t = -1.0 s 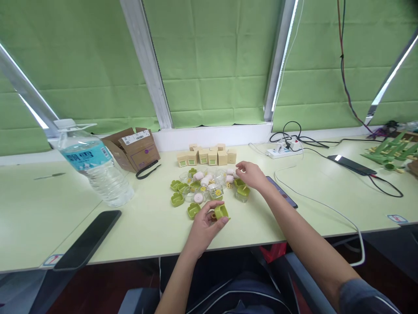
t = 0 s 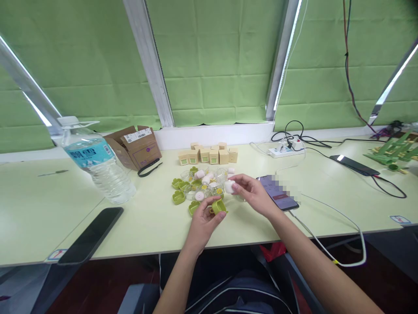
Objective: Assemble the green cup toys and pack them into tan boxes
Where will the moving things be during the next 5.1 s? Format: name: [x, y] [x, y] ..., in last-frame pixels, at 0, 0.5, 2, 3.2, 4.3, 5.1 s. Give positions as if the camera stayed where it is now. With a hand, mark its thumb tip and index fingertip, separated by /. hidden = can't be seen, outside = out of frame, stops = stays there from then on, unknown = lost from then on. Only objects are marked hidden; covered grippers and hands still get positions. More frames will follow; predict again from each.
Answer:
pale pink cylinder insert: [229, 187] [225, 202] [224, 204] [222, 209] [223, 204] [217, 202]
left hand: [226, 212]/[219, 199] [227, 215]/[219, 197] [219, 202]/[220, 195] [218, 204]/[222, 198] [223, 207]/[222, 196] [212, 201]/[215, 195]
right hand: [233, 185]/[228, 182] [226, 205]/[226, 198] [223, 210]/[220, 199] [221, 214]/[217, 202] [229, 202]/[221, 196] [222, 196]/[218, 184]

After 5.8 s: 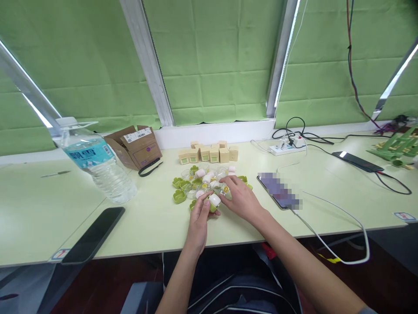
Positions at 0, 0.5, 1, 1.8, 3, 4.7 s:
green toy cup lid: [212, 206] [207, 203] [211, 203] [215, 203] [220, 203] [230, 195]
clear toy cup with yellow sticker: [224, 190] [226, 200] [224, 203] [224, 205] [227, 208] [228, 203]
left hand: [210, 200]/[213, 193] [208, 199]/[206, 194] [215, 201]/[211, 193] [219, 204]/[216, 192] [224, 208]/[216, 194] [220, 208]/[223, 206]
right hand: [221, 194]/[219, 184] [227, 206]/[219, 192] [226, 210]/[218, 196] [223, 213]/[217, 199] [223, 213]/[216, 197] [232, 159]/[233, 146]

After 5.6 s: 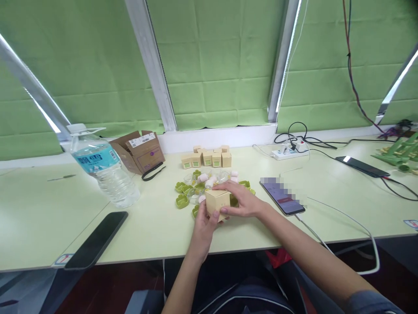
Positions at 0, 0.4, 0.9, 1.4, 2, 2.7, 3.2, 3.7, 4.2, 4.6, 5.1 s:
left hand: [218, 208]/[214, 195] [227, 216]/[217, 199] [225, 212]/[212, 199] [227, 214]/[215, 198] [222, 212]/[208, 192] [220, 213]/[207, 192] [213, 209]/[205, 193] [212, 207]/[206, 195] [212, 207]/[206, 197] [211, 207]/[205, 197] [216, 208]/[207, 200]
right hand: [221, 210]/[213, 190] [232, 202]/[223, 193] [234, 202]/[227, 192] [232, 202]/[228, 194] [233, 207]/[226, 189] [238, 208]/[223, 190] [246, 198]/[231, 192] [239, 198]/[233, 199] [237, 199]/[233, 203] [235, 200]/[232, 207] [239, 196]/[229, 195]

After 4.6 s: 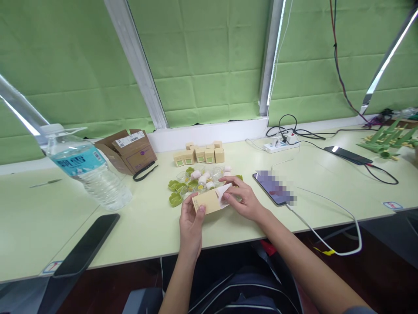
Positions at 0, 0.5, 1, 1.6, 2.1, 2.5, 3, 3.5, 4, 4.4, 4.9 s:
green toy cup lid: [226, 194] [226, 194] [226, 194] [226, 194] [226, 194] [225, 195] [229, 186] [230, 205] [226, 199] [225, 196] [221, 205]
clear toy cup with yellow sticker: hidden hidden hidden hidden hidden hidden [228, 194] [220, 204] [217, 203] [219, 202] hidden
tan window box: [208, 201] [209, 202] [223, 214] [227, 228] [210, 205] [209, 202] [207, 198] [210, 200] [215, 207] [217, 209] [221, 209]
left hand: [202, 204]/[196, 195] [206, 205]/[198, 197] [219, 215]/[212, 205] [225, 229]/[224, 201] [213, 209]/[195, 194] [214, 210]/[192, 196] [214, 209]/[195, 196] [219, 213]/[206, 195] [222, 214]/[211, 198] stops
right hand: [225, 195]/[223, 202] [229, 191]/[219, 191] [234, 194]/[223, 197] [235, 203]/[229, 207] [233, 189]/[227, 186] [222, 202]/[220, 188] [224, 194]/[225, 179] [225, 220]/[226, 193] [221, 212]/[221, 189] [218, 208]/[219, 189] [222, 195]/[224, 197]

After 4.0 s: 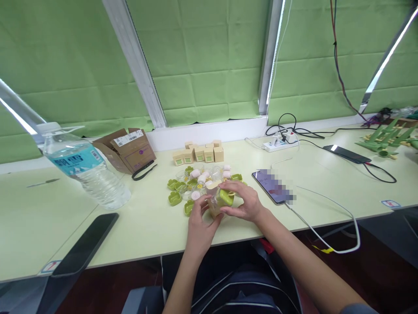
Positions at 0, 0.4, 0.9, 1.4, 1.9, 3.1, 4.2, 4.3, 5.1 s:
green toy cup lid: [226, 198] [225, 195] [220, 204] hidden hidden [239, 188] [244, 184] [242, 187] [245, 191]
clear toy cup with yellow sticker: [217, 201] [219, 201] hidden hidden hidden hidden [225, 190] [223, 193] [230, 203]
tan window box: [214, 206] [216, 208] [220, 208] [218, 207] [218, 207] [216, 205] [201, 205] [204, 207] [211, 205]
left hand: [222, 213]/[211, 197] [222, 213]/[211, 198] [222, 215]/[212, 198] [223, 215]/[210, 193] [225, 216]/[208, 190] [217, 209]/[202, 189] [190, 198]/[201, 191] [195, 200]/[205, 193] [218, 212]/[204, 193]
right hand: [220, 211]/[220, 187] [217, 207]/[218, 188] [222, 194]/[223, 196] [223, 202]/[219, 204] [227, 200]/[227, 203] [226, 189]/[223, 186] [230, 187]/[233, 191] [228, 190]/[231, 194] [233, 199]/[236, 199]

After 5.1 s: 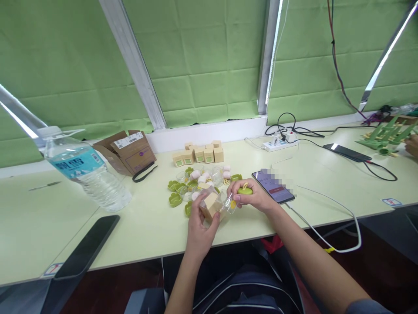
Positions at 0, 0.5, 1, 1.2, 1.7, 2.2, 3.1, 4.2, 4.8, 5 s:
green toy cup lid: [245, 191] [245, 193] [245, 200] [246, 200] [246, 210] [249, 202] [241, 217] [248, 203] [238, 203] [240, 202]
clear toy cup with yellow sticker: [230, 204] [231, 208] [230, 216] [230, 216] [232, 227] [235, 218] [229, 231] [233, 218] [232, 206] [232, 205]
tan window box: [211, 206] [213, 208] [215, 209] [215, 209] [214, 210] [216, 209] [213, 217] [217, 210] [206, 211] [205, 212]
left hand: [218, 213]/[204, 194] [222, 215]/[208, 194] [223, 217]/[208, 196] [223, 217]/[208, 196] [223, 216]/[205, 193] [221, 216]/[209, 200] [224, 218]/[211, 198] [222, 217]/[217, 204] [194, 206]/[200, 199] [194, 207]/[200, 196]
right hand: [233, 199]/[235, 199] [232, 204]/[237, 206] [233, 214]/[236, 213] [233, 214]/[236, 214] [237, 225]/[239, 225] [237, 216]/[243, 216] [235, 230]/[235, 233] [240, 217]/[241, 217] [238, 208]/[239, 209] [236, 207]/[238, 207]

